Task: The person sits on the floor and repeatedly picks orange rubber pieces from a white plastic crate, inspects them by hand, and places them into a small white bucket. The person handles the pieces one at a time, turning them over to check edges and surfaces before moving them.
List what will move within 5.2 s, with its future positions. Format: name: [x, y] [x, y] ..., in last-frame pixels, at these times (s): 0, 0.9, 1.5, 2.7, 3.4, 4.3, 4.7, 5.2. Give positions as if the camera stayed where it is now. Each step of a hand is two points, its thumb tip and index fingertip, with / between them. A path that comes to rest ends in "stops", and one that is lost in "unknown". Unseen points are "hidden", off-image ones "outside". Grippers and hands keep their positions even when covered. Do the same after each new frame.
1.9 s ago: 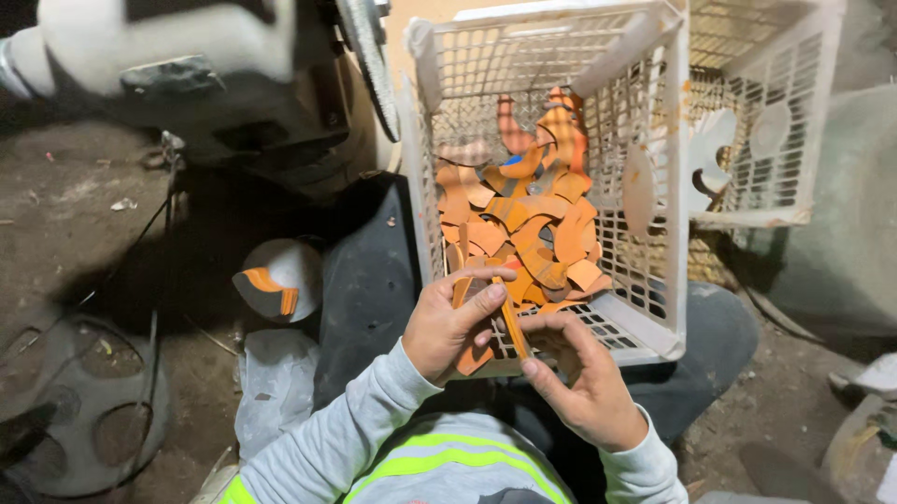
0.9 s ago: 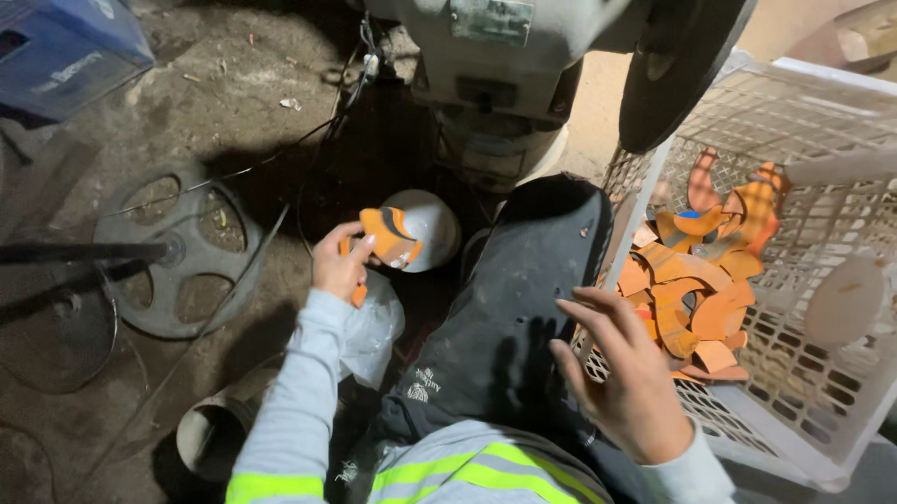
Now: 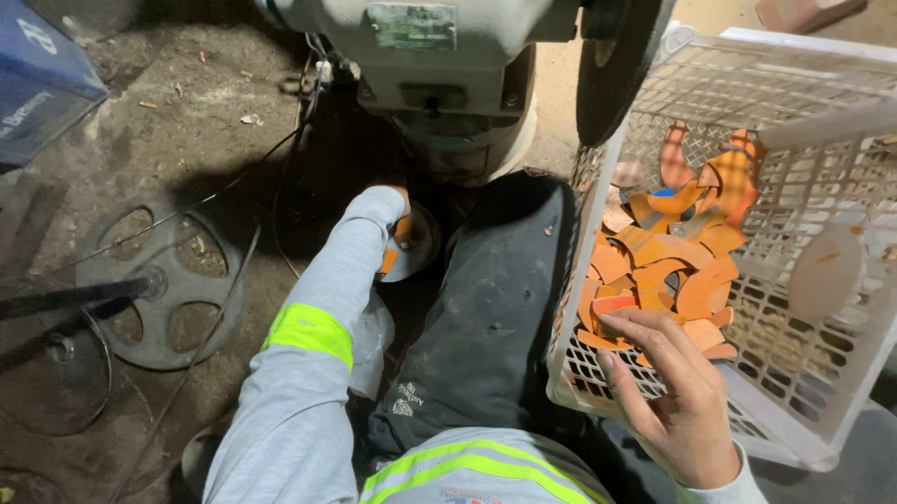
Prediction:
curved orange rubber piece stack: [402, 224] [381, 230] stops
grey and orange rubber piece: hidden hidden hidden hidden [718, 234] [753, 287] [723, 279] [734, 259]
dark grey rubber piece: hidden hidden hidden hidden [785, 272] [817, 295] [846, 313] [734, 284]
left hand: [403, 207]/[402, 201] [605, 314]/[614, 325] [791, 128]/[793, 123] [791, 123]/[789, 124] [744, 185]/[745, 179] [721, 250]/[764, 253] [723, 246]/[738, 243] [718, 235]/[734, 237]
right hand: [607, 358]/[612, 319] [675, 367]/[687, 332] [645, 257]/[666, 217] [624, 236]/[658, 205] [802, 287]/[787, 276] [843, 304]/[820, 298] [873, 324]/[853, 316] [748, 299]/[780, 287]

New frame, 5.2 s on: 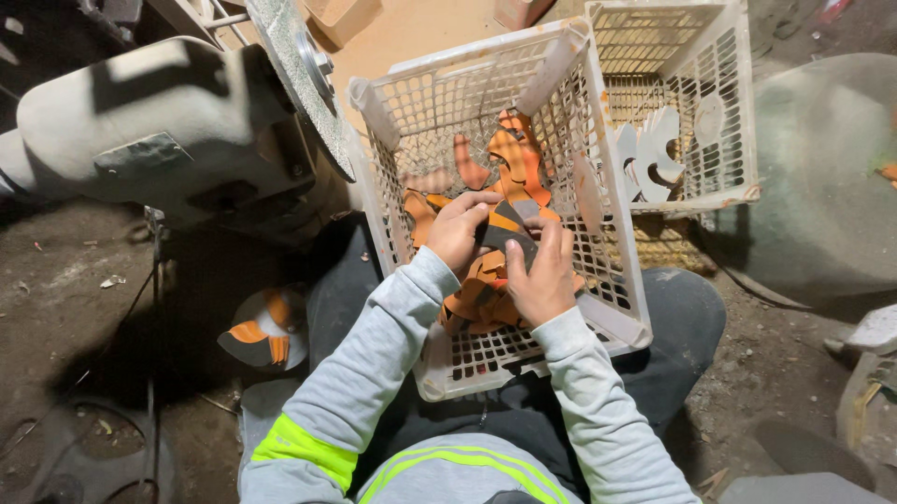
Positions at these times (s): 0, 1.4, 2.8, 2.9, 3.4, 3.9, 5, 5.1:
grey and orange rubber piece: [505, 218] [505, 269] [374, 291] [258, 280] [263, 322] hidden hidden hidden
left hand: [481, 207]/[496, 202] [489, 226]/[506, 219] [342, 281]/[351, 234] [240, 287]/[220, 245] [244, 308]/[242, 290] [265, 288]/[247, 284] [265, 284]/[244, 288] [261, 275]/[242, 274]
right hand: [514, 246]/[530, 226] [519, 316]/[527, 301] [547, 292]/[534, 285] [542, 296]/[530, 291] [507, 312]/[497, 302] [514, 313]/[504, 301] [496, 300]/[492, 285] [475, 290]/[476, 277]

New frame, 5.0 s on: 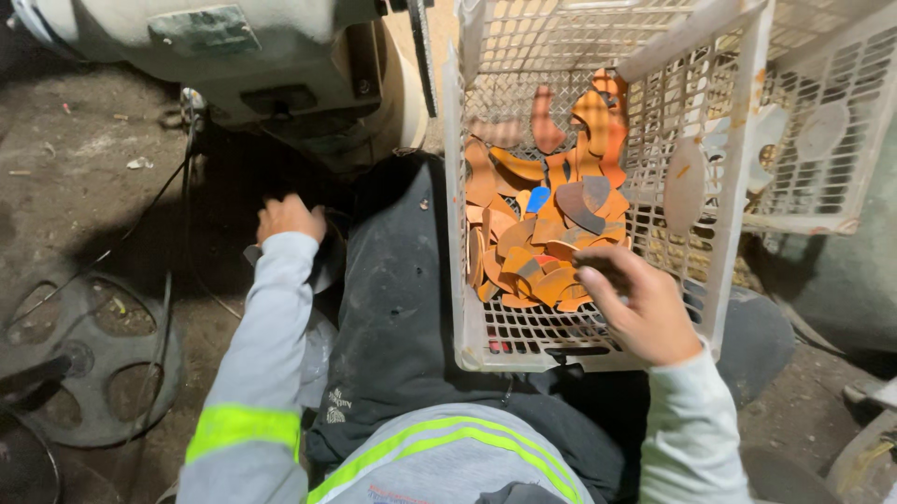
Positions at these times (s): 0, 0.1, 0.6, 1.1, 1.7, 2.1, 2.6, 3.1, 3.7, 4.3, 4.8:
orange rubber arc: hidden hidden hidden hidden [543, 280] [527, 283] [527, 246] [515, 224] stops
long orange rubber piece: hidden hidden hidden hidden hidden [559, 305] [643, 286] [605, 292] [545, 321] [480, 283] [470, 282]
left hand: [321, 204]/[298, 204] [326, 194]/[305, 188] [424, 244]/[420, 236] [422, 252]/[418, 244] [555, 283]/[548, 223] [542, 277]/[563, 257] [516, 248]/[532, 240] [584, 347]/[581, 329] [537, 296]/[547, 268] [455, 258]/[462, 226] [448, 266]/[453, 233]
right hand: [586, 276]/[582, 259] [558, 259]/[558, 245] [488, 248]/[492, 244] [493, 261]/[504, 251] [559, 316]/[577, 312] [572, 345]/[575, 323] [644, 316]/[656, 317] [610, 323]/[616, 316] [530, 365]/[554, 338] [591, 289]/[568, 275] [609, 216]/[602, 206]

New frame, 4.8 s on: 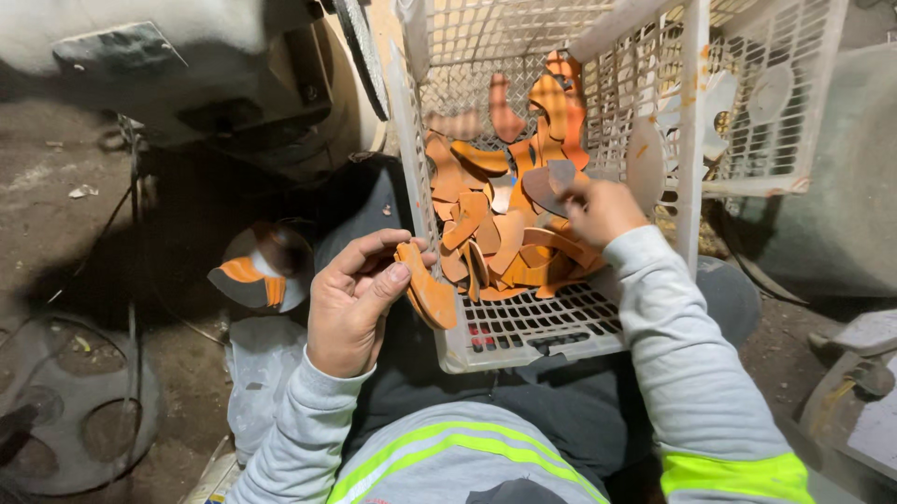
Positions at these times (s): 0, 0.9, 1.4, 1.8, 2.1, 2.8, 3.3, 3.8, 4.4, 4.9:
long orange rubber piece: [426, 287] [447, 306] [496, 298] [507, 295] [507, 297] [508, 308] [481, 318] [473, 336] [443, 351] hidden
bright orange curved rubber piece: hidden hidden [561, 278] [529, 284] [516, 288] [528, 293] [527, 282] [516, 299] [494, 323] [339, 281]
left hand: [401, 273]/[404, 238] [421, 281]/[430, 249] [482, 276]/[487, 243] [495, 270]/[501, 233] [500, 277]/[506, 243] [497, 266]/[503, 234] [489, 251]/[512, 238] [491, 247]/[515, 240] [478, 281]/[505, 258] [315, 282]/[319, 262]
right hand: [568, 203]/[560, 194] [508, 250]/[508, 225] [602, 266]/[611, 262] [545, 290]/[545, 278] [526, 289]/[525, 292] [545, 323]/[536, 293] [532, 333]/[543, 298] [545, 351]/[534, 310] [527, 362]/[515, 328] [425, 333]/[418, 278]

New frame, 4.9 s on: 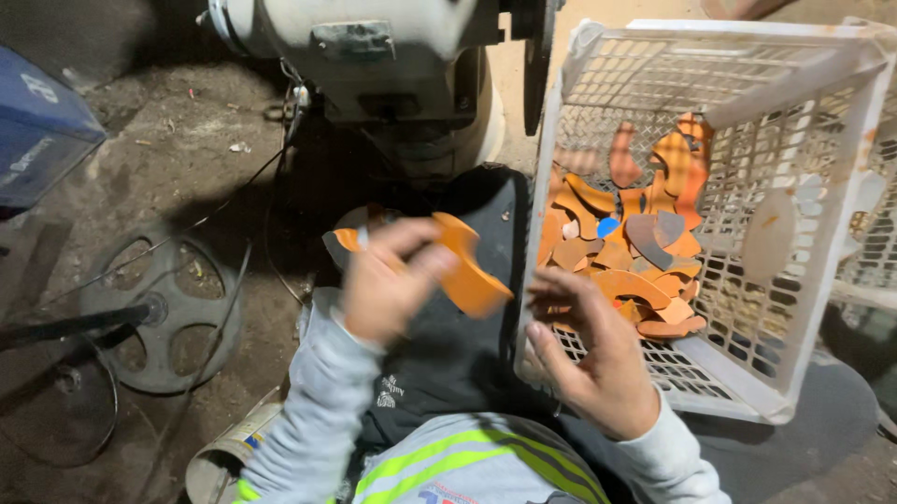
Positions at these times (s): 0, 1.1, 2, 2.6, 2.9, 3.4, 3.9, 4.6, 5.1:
long orange rubber piece: hidden hidden [477, 275] [458, 261] [508, 274] [462, 270] [470, 286] [522, 332] [517, 329]
bright orange curved rubber piece: [465, 267] [372, 232] [383, 223] stops
notched orange rubber piece stack: hidden hidden hidden [625, 228] [568, 273] [519, 279] [526, 279] [569, 295] [565, 302]
left hand: [445, 263]/[450, 247] [365, 219]/[354, 231] [525, 280]/[525, 276] [502, 262]/[509, 255] [557, 281]/[569, 239] [510, 275]/[519, 256] [525, 269]/[533, 249] [556, 276]/[568, 254] [564, 281]/[567, 252]
right hand: [539, 336]/[545, 283] [588, 326]/[586, 295] [543, 232]/[562, 223] [666, 229]/[664, 220] [596, 285]/[585, 269] [557, 179]/[565, 177] [657, 204]/[671, 205] [577, 354]/[585, 299] [570, 357]/[576, 308]

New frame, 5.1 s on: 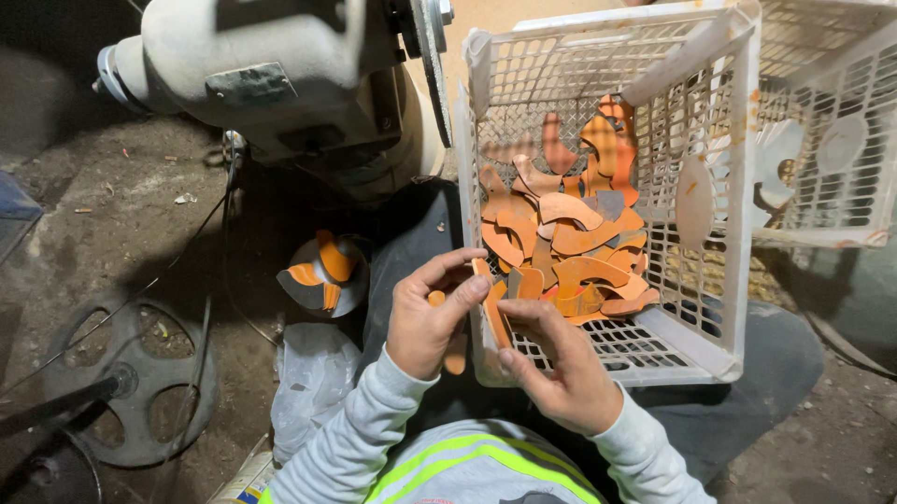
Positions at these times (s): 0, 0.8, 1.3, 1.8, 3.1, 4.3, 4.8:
long orange rubber piece: [448, 339] [418, 349] [412, 340] [425, 350] [417, 358] [468, 338] [459, 334]
notched orange rubber piece stack: [491, 304] [461, 331] [452, 305] [459, 308] [452, 341] [508, 305] [494, 306]
left hand: [483, 285]/[485, 255] [459, 315]/[469, 284] [433, 283]/[445, 254] [452, 295]/[460, 263] [452, 317]/[465, 294] [504, 285]/[508, 254] [498, 289]/[501, 258]
right hand: [505, 356]/[502, 308] [480, 200]/[498, 193] [548, 176]/[555, 173] [461, 347]/[473, 300] [500, 217]/[511, 212] [526, 333]/[534, 275] [525, 333]/[525, 289]

